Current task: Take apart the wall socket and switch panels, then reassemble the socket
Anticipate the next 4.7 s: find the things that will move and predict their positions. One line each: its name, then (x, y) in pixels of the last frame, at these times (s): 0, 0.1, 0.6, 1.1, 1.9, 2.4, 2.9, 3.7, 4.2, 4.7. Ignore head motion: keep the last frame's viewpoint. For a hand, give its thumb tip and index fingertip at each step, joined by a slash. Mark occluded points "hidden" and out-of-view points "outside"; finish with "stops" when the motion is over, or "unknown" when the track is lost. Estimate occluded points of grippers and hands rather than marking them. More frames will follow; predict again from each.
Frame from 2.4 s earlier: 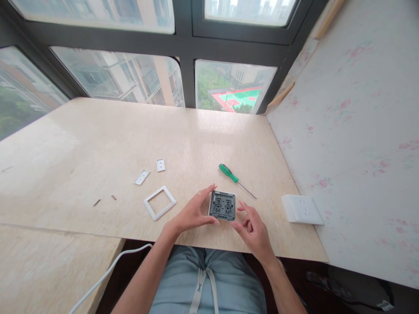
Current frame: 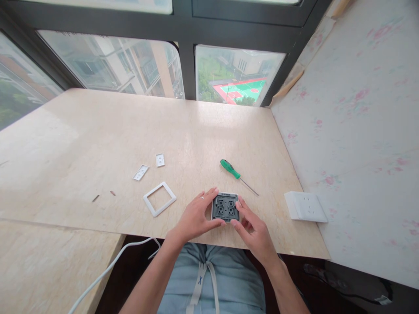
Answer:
small metal screw: (113, 193) (113, 193) (113, 193) (113, 193) (113, 193) (113, 193) (113, 193) (113, 193) (114, 195) (155, 198)
left hand: (225, 223)/(219, 190) (225, 223)/(219, 191) (224, 222)/(218, 191) (225, 225)/(218, 192) (226, 233)/(226, 202) (223, 230)/(226, 205) (221, 222)/(225, 203) (220, 225)/(224, 205) (219, 223)/(210, 197) (219, 222)/(206, 192)
right hand: (234, 221)/(234, 205) (234, 220)/(234, 205) (234, 220)/(235, 204) (234, 221)/(236, 204) (233, 220)/(235, 203) (233, 221)/(235, 204) (234, 221)/(235, 204) (209, 204)/(213, 187) (111, 197)/(117, 195) (124, 206)/(126, 202)

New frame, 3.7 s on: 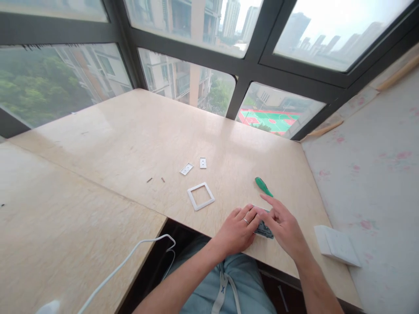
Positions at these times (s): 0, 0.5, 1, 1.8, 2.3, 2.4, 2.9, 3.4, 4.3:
small metal screw: (163, 180) (164, 181) (201, 193) (283, 220) (272, 218) (272, 217) (272, 219) stops
left hand: (255, 234)/(261, 217) (254, 231)/(252, 205) (253, 231)/(248, 200) (263, 226)/(257, 198) (265, 231)/(263, 203) (265, 231)/(264, 203) (266, 237)/(265, 205) stops
right hand: (259, 210)/(259, 197) (166, 181)/(168, 181) (172, 192)/(173, 189) (289, 220)/(281, 216) (279, 219)/(274, 217) (279, 220)/(274, 217) (279, 223)/(273, 219) (275, 225)/(273, 219) (279, 225)/(272, 219)

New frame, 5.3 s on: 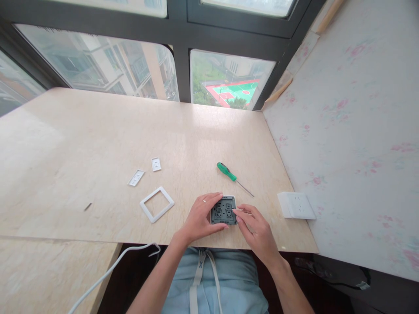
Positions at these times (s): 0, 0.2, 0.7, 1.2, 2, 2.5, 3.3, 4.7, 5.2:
small metal screw: (88, 207) (88, 207) (88, 207) (88, 207) (88, 207) (88, 207) (88, 207) (90, 211) (130, 207)
left hand: (228, 228)/(224, 196) (229, 229)/(224, 196) (229, 229)/(223, 195) (229, 234)/(223, 194) (228, 234)/(222, 197) (227, 232)/(222, 197) (182, 210)/(186, 197) (85, 217)/(83, 205) (121, 210)/(117, 202)
right hand: (241, 218)/(233, 211) (240, 219)/(233, 212) (249, 225)/(243, 223) (250, 221)/(246, 221) (229, 223)/(234, 195) (228, 224)/(232, 197) (244, 214)/(243, 199) (242, 215)/(241, 205) (243, 214)/(241, 205)

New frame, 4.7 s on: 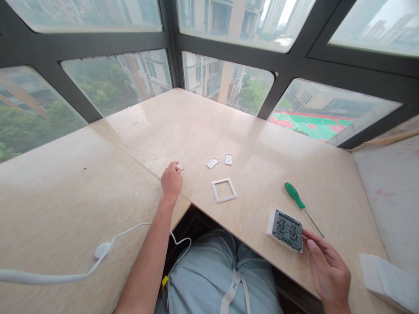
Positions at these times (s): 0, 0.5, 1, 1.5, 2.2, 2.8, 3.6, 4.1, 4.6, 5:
small metal screw: (181, 169) (215, 179) (258, 192) (287, 217) hidden hidden hidden hidden hidden hidden
left hand: (178, 171)/(180, 163) (215, 177)/(207, 171) (259, 191)/(248, 179) (282, 217)/(290, 213) (280, 220)/(292, 217) (278, 220)/(291, 213) (281, 220)/(292, 211) (282, 220)/(290, 210) (280, 220)/(286, 208) (280, 218)/(281, 208)
right hand: (309, 242)/(306, 233) (310, 241)/(306, 233) (304, 241)/(307, 226) (288, 244)/(302, 223) stops

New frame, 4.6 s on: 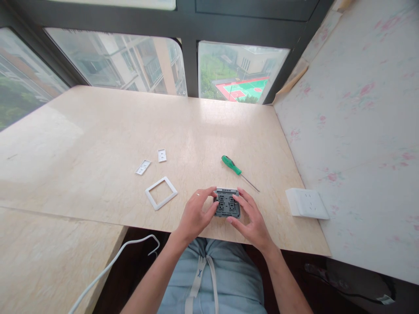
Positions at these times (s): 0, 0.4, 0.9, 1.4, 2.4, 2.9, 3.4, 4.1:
left hand: (215, 202)/(216, 189) (216, 200)/(216, 188) (217, 200)/(215, 189) (226, 217)/(223, 188) stops

